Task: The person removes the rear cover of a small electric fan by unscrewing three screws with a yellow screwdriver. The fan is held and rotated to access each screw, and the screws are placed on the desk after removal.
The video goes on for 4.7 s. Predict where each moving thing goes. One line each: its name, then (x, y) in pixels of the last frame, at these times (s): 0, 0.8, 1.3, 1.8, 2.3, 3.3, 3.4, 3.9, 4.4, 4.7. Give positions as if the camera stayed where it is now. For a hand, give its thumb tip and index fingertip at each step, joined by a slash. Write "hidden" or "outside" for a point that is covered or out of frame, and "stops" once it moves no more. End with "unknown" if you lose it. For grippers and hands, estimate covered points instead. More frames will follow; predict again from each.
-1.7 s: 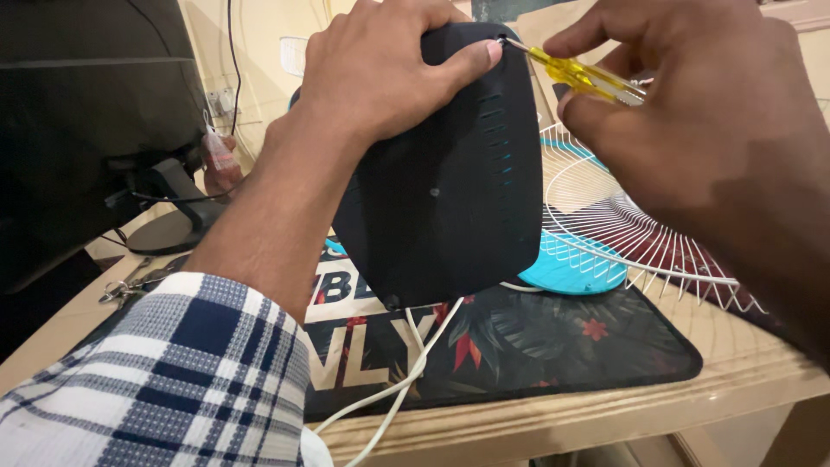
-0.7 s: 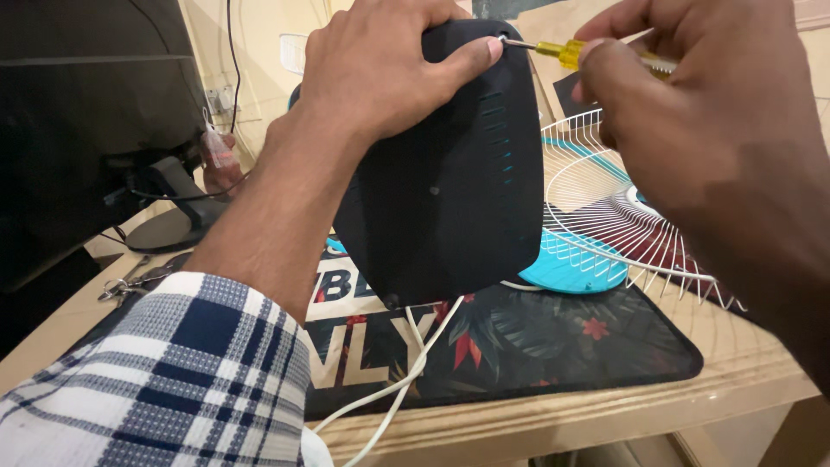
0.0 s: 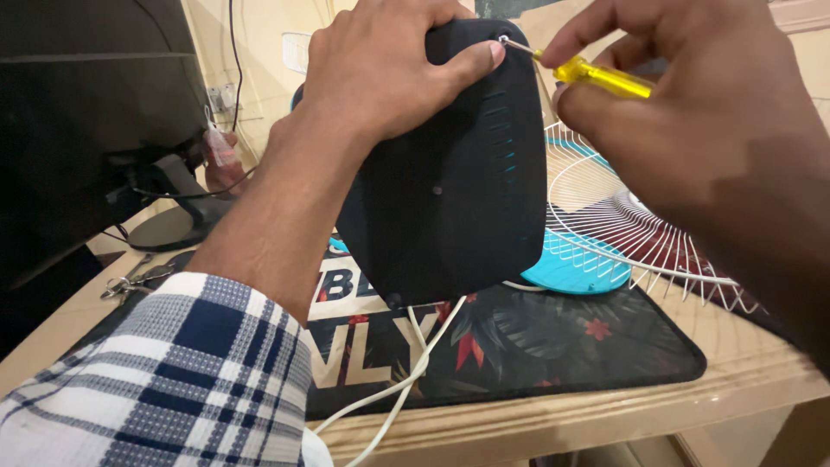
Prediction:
yellow screwdriver: (586, 74) (580, 21) (547, 42) (565, 26) (588, 74) (531, 324) stops
left hand: (495, 59)/(458, 23) (495, 59)/(456, 20) (489, 60)/(457, 12) (496, 54)/(491, 7) (503, 54)/(503, 18) (495, 53)/(488, 30) (496, 49)/(489, 26) (491, 42)/(472, 35) (494, 57)/(482, 29) (492, 59)/(483, 27)
right hand: (570, 94)/(568, 55) (542, 43)/(550, 41) (517, 52)/(523, 40) (513, 47)/(524, 45) (578, 92)/(571, 99) (561, 180)/(556, 169) (562, 99)/(558, 77) (509, 48)/(521, 29) (512, 46)/(521, 41) (511, 45)/(513, 41)

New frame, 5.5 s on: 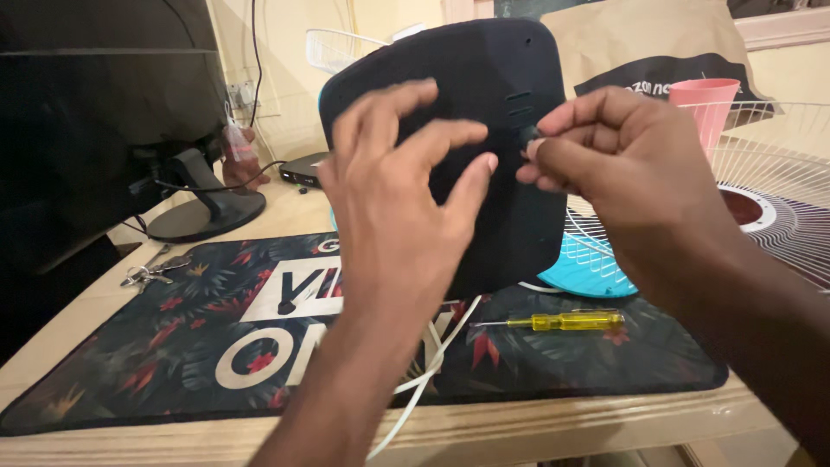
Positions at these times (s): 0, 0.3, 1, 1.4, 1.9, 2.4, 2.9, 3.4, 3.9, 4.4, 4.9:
black rubber foot: (530, 135) (492, 149) (446, 198) (446, 197) (451, 200) (450, 214) (354, 247) (293, 299) (301, 319) stops
small silver screw: hidden hidden hidden hidden (444, 214) (361, 245) (262, 291) (251, 326) (266, 338) stops
left hand: (487, 170)/(476, 138) (463, 168)/(470, 163) (427, 197)/(438, 202) (427, 206)/(433, 199) (424, 217)/(422, 209) (347, 255)/(298, 194) (244, 300)/(199, 240) (230, 331)/(203, 271) (243, 338)/(232, 287) (227, 311)/(215, 276) (330, 253)/(309, 228)
right hand: (539, 149)/(542, 134) (501, 164)/(493, 146) (440, 219)/(440, 203) (460, 202)/(445, 199) (465, 202)/(462, 179) (460, 214)/(466, 179) (347, 259)/(359, 204) (276, 303)/(265, 244) (282, 325)/(271, 266) (320, 334)/(311, 269) (528, 293)/(535, 274)

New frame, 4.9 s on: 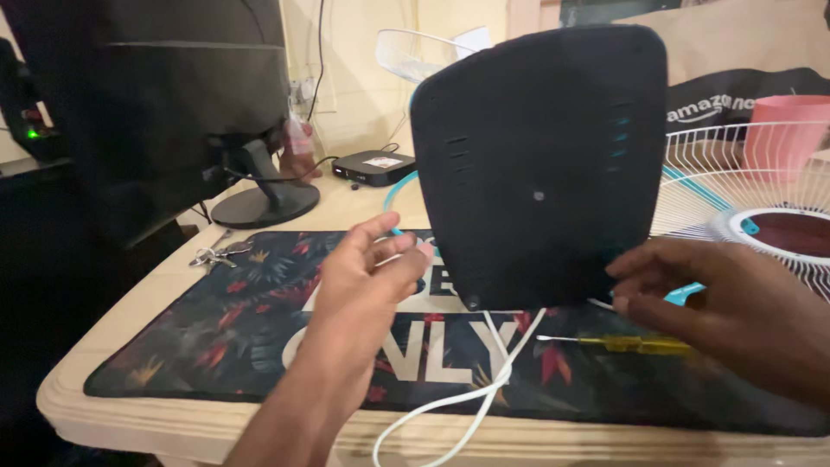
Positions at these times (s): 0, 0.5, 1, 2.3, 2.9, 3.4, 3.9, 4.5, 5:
yellow screwdriver: (628, 345) (638, 352) (642, 311) (629, 258) (612, 243) (595, 243) (599, 254) (596, 251) (599, 244)
table fan with black base: (537, 169) (544, 173) (578, 156) (544, 91) (547, 79) (551, 80) (553, 86) (558, 86) (560, 87)
small silver screw: (472, 301) (472, 301) (476, 285) (481, 231) (488, 221) (498, 225) (500, 229) stops
left hand: (428, 246)/(399, 220) (490, 255)/(481, 265) (500, 217)/(493, 233) (471, 153)/(511, 162) (474, 136)/(522, 159) (470, 139)/(522, 152) stops
right hand: (617, 306)/(621, 288) (660, 366)/(651, 358) (652, 341)/(653, 327) (648, 267)/(632, 264) (611, 251)/(597, 248) (584, 249)/(575, 235) (587, 256)/(578, 251) (578, 254)/(578, 242) (579, 240)/(591, 241)

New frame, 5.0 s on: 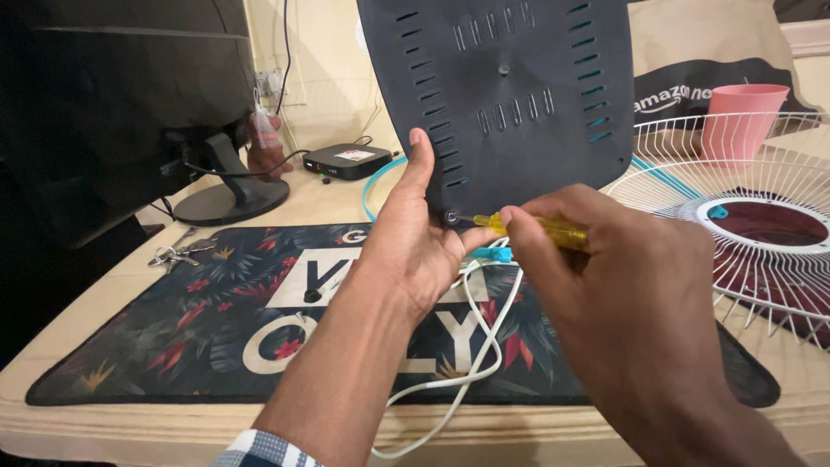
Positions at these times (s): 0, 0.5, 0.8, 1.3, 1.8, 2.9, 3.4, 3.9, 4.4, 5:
yellow screwdriver: (525, 227) (499, 222) (493, 222) (493, 225) (481, 220) (482, 216) (473, 214) (513, 229) (500, 216) (468, 218)
right hand: (514, 224)/(529, 225) (489, 229)/(508, 228) (496, 240)/(505, 230) (537, 254)/(495, 219) (545, 262)/(500, 230) (496, 232)/(517, 232) (542, 282)/(506, 240) (516, 248)/(509, 222) (510, 213)/(511, 205) (538, 267)/(491, 228)

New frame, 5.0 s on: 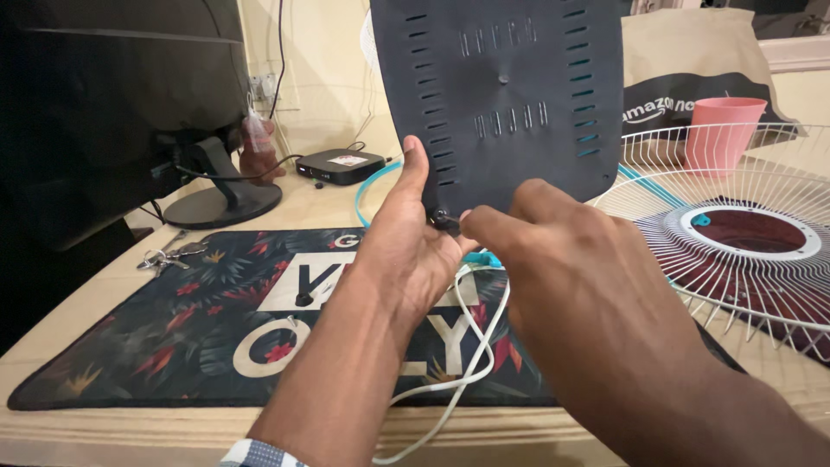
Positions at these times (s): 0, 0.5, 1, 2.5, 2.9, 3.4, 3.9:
yellow screwdriver: (462, 224) (503, 234) (514, 216) (473, 219) (479, 218) (494, 237) (491, 235)
right hand: (530, 273)/(484, 235) (508, 242)/(505, 230) (521, 222)/(520, 219) (499, 246)/(499, 229) (498, 235)/(506, 232) (499, 256)/(486, 216) (496, 241)/(514, 256)

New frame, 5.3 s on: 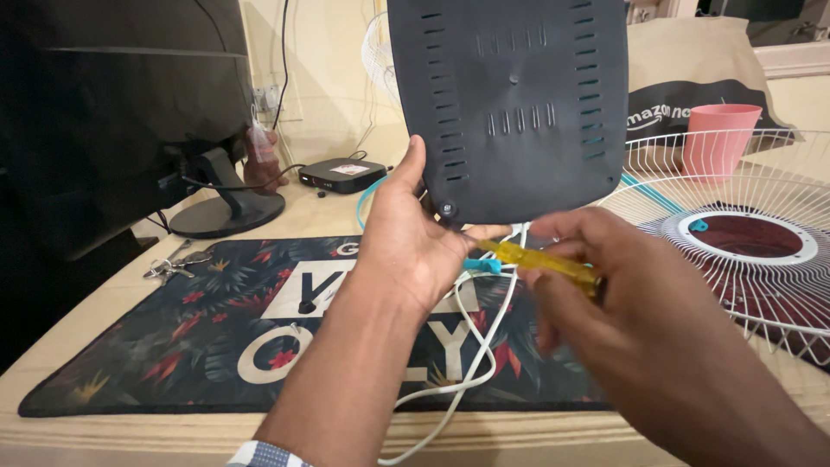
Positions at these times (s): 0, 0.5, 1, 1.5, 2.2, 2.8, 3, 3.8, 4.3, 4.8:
yellow screwdriver: (532, 259) (536, 219) (530, 218) (490, 210) (501, 216) (523, 217) (524, 212) (488, 212) (472, 216) (499, 216)
right hand: (534, 275)/(525, 262) (563, 228)/(540, 221) (552, 238)/(540, 213) (509, 233)/(509, 221) (542, 256)/(505, 228) (524, 242)/(506, 211) (536, 220)/(528, 197) (529, 250)/(507, 228) (551, 276)/(483, 231) (513, 237)/(536, 224)

